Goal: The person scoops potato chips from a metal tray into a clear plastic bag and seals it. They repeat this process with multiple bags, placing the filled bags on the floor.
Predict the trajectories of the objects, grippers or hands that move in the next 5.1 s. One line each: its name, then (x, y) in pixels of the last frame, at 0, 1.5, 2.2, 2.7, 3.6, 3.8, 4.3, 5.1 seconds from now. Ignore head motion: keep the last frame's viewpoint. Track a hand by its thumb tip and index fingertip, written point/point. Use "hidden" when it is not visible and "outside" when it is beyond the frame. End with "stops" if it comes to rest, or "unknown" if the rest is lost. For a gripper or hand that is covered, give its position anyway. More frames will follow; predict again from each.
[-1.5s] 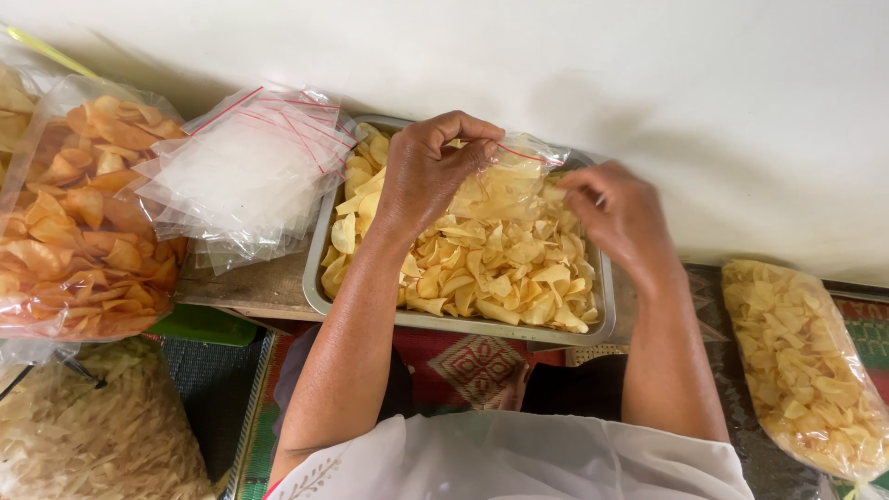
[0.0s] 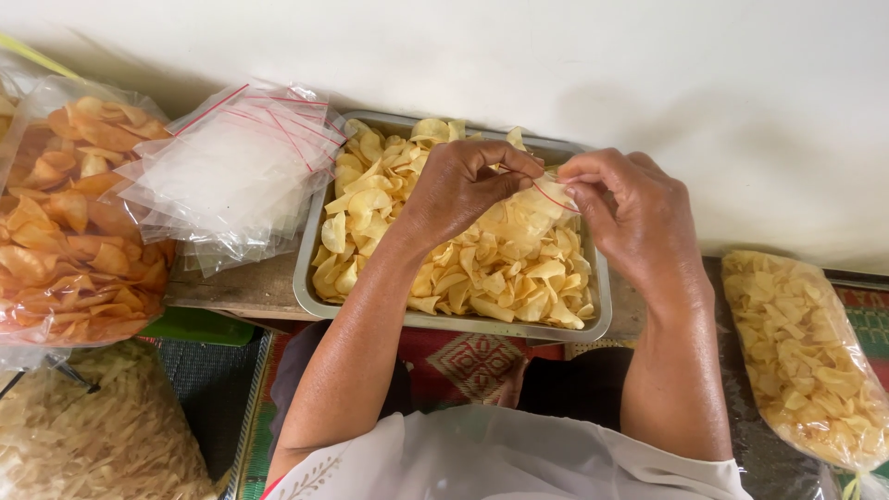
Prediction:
small clear zip bag with red seal: (533, 211) (531, 208) (533, 220) (504, 169) (504, 169) (506, 179) (539, 220) (535, 223)
pale round potato chip: hidden (565, 175) (551, 207) hidden hidden hidden hidden hidden
left hand: (531, 179)/(541, 172) (529, 172)/(537, 164) (547, 185)/(556, 177) (490, 130)/(496, 116) (484, 126)/(495, 120) (500, 142)/(505, 136) (541, 184)/(546, 172) (535, 176)/(550, 177)
right hand: (572, 186)/(561, 176) (593, 173)/(592, 161) (568, 189)/(563, 181) (568, 216)/(553, 208) (527, 259)/(523, 257) (595, 197)/(589, 187) (571, 193)/(573, 178) (576, 242)/(559, 216)

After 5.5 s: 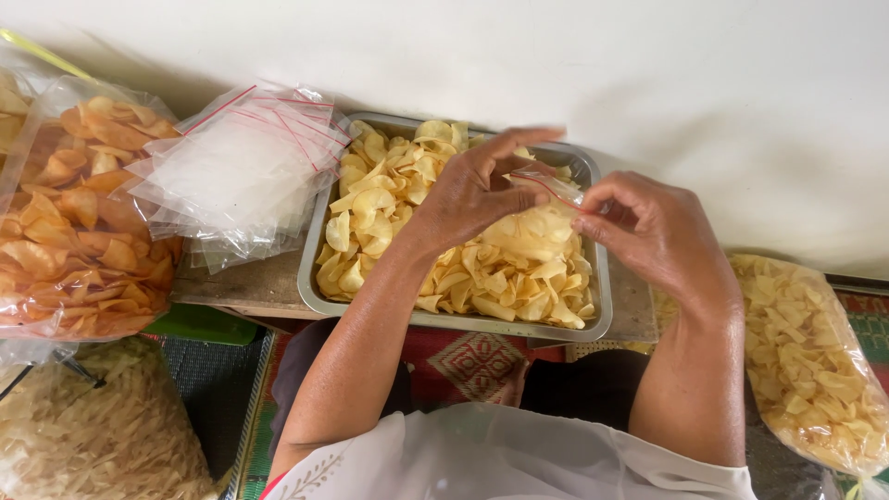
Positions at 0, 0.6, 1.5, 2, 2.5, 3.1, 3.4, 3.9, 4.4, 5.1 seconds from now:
small clear zip bag with red seal: (535, 215) (537, 222) (537, 233) (544, 233) (551, 231) (540, 209) (537, 213) stops
left hand: (545, 200)/(555, 148) (548, 212)/(547, 207) (551, 223)/(553, 212) (549, 217)/(556, 210) (556, 229)/(567, 218) (535, 193)/(537, 196) (534, 205)/(540, 192) (541, 163)/(551, 160) (542, 165)/(551, 170) (541, 163)/(547, 172)
right hand: (581, 226)/(583, 219) (575, 195)/(566, 199) (560, 207)/(566, 196) (574, 199)/(572, 176) (583, 185)/(581, 178) (593, 196)/(598, 168) (590, 185)/(595, 173) (566, 181)/(563, 165) (570, 176)/(559, 166) (578, 172)/(573, 168)

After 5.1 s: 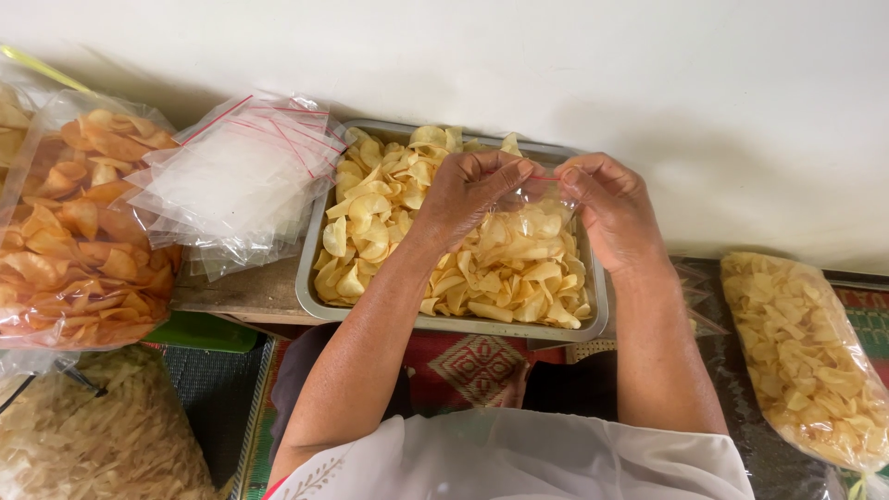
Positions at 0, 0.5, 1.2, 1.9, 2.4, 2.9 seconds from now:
right hand: (570, 172)/(565, 168) (577, 168)/(580, 166) (556, 178)/(559, 173) (559, 178)/(562, 173) (544, 189)/(552, 169) (554, 180)/(556, 169)

